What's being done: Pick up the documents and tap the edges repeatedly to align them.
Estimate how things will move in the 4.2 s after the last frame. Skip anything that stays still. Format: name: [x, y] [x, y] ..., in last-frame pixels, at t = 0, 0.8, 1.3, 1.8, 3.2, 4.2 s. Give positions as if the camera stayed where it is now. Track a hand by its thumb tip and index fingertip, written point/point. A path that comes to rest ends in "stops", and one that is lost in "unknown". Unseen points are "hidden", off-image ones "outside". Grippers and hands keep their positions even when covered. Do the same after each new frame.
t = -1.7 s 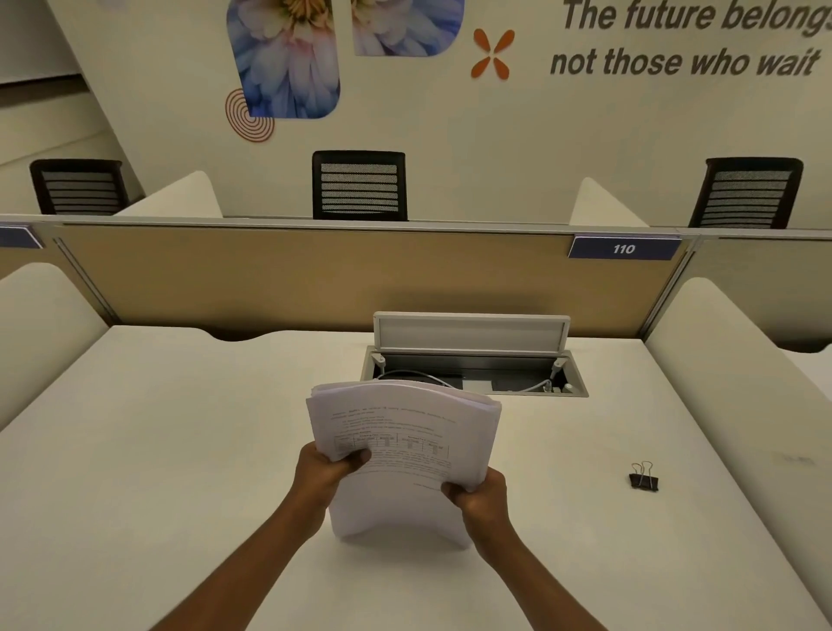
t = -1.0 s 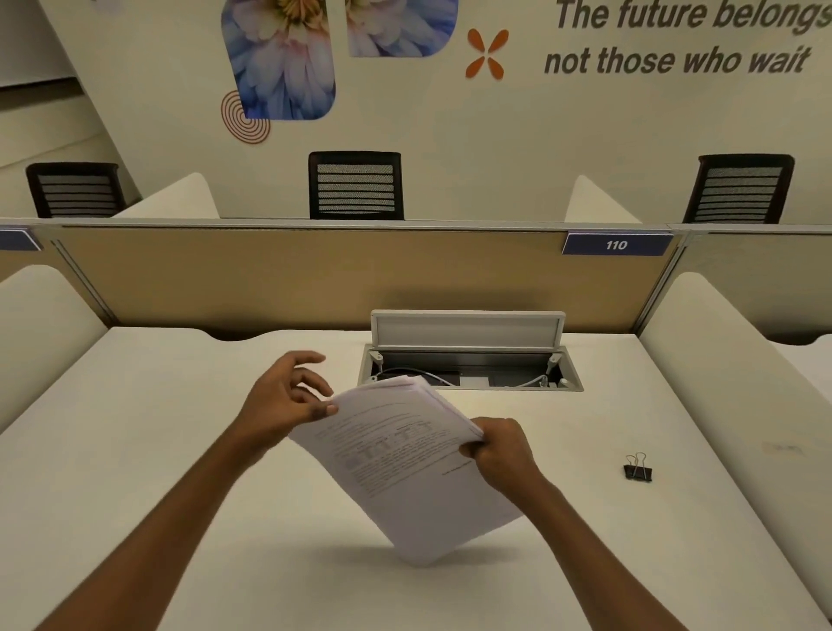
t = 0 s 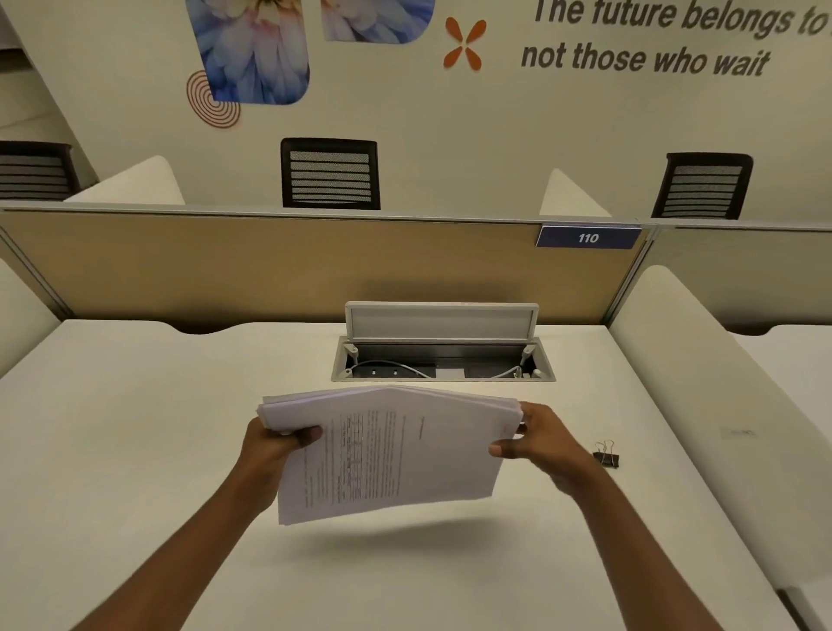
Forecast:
stack of printed white documents: [390, 453] [397, 449] [398, 451] [401, 450] [429, 391] [458, 384]
left hand: [319, 433]/[321, 412] [343, 449]/[334, 436] [341, 424]/[328, 421] [323, 397]/[327, 417] [321, 376]/[350, 343] [414, 341]/[403, 317]
right hand: [485, 448]/[480, 414] [465, 459]/[470, 437] [466, 459]/[474, 438] [460, 462]/[472, 440] [490, 432]/[506, 412] [484, 457]/[511, 448]

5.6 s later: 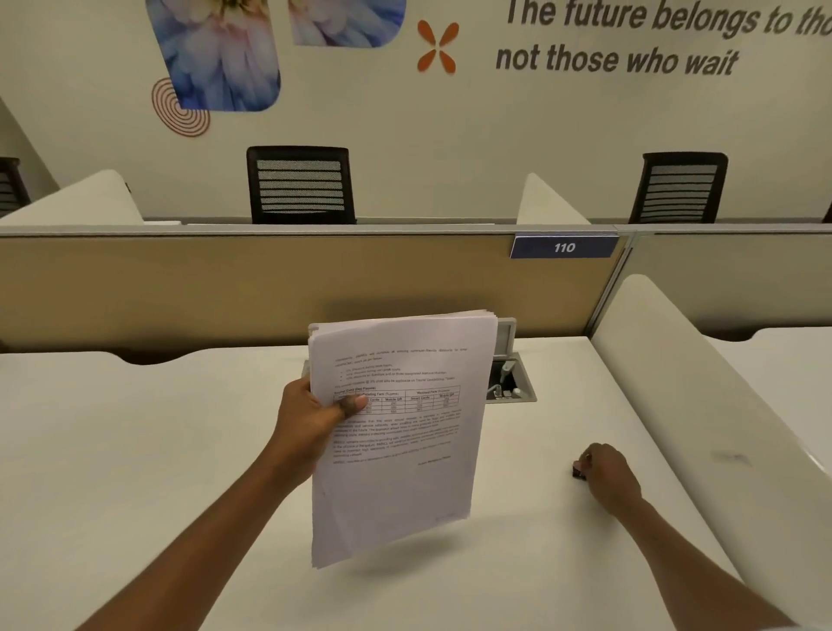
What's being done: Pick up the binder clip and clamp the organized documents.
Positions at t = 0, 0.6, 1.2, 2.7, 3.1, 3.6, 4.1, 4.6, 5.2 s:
stack of printed white documents: [397, 436] [390, 452] [342, 491] [259, 531] [250, 533] [252, 534] [267, 545] [369, 507] [488, 502]
black binder clip: [580, 470] [536, 394] [271, 382] [164, 413] [162, 415] [143, 443] [202, 400] [304, 359] [441, 365]
left hand: [369, 399]/[362, 374] [357, 412]/[350, 386] [310, 435]/[310, 400] [242, 451]/[234, 429] [234, 452]/[225, 432] [234, 454]/[227, 440] [240, 455]/[229, 437] [324, 450]/[319, 412] [437, 447]/[430, 426]
right hand: [584, 467]/[587, 473] [541, 402]/[557, 369] [301, 394]/[298, 321] [246, 389]/[231, 372] [237, 388]/[227, 367] [215, 412]/[204, 387] [194, 455]/[220, 279] [425, 472]/[465, 415] [543, 483]/[549, 462]

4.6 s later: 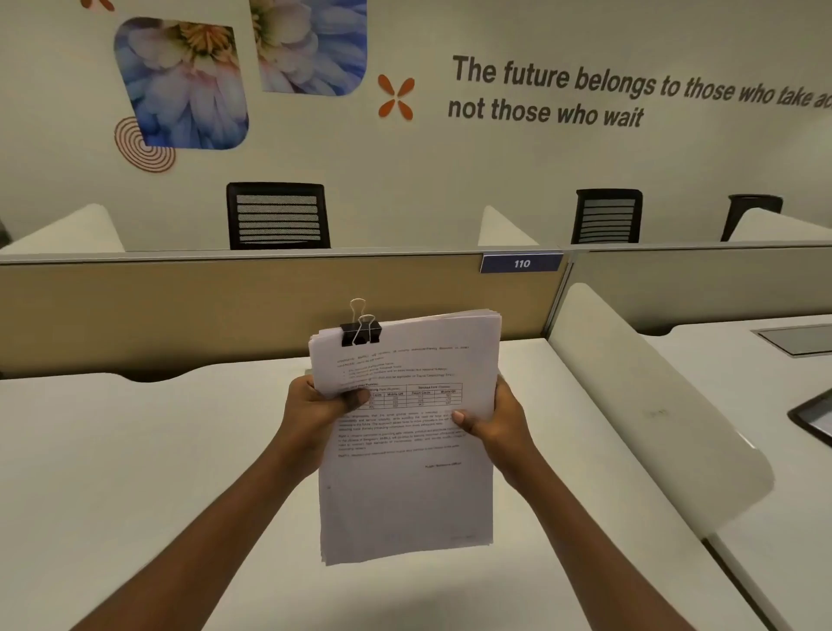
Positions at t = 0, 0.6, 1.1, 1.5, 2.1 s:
stack of printed white documents: [407, 438] [483, 449] [539, 446] [559, 449] [568, 454]
black binder clip: [361, 330] [439, 347] [491, 375] [510, 383] [519, 387]
left hand: [373, 398]/[368, 371] [443, 409]/[434, 396] [488, 433]/[490, 432] [512, 437]/[510, 444] [527, 440]/[508, 437]
right hand: [445, 411]/[467, 374] [523, 432]/[526, 416] [567, 426]/[570, 420] [582, 430]/[584, 423] [592, 431]/[599, 426]

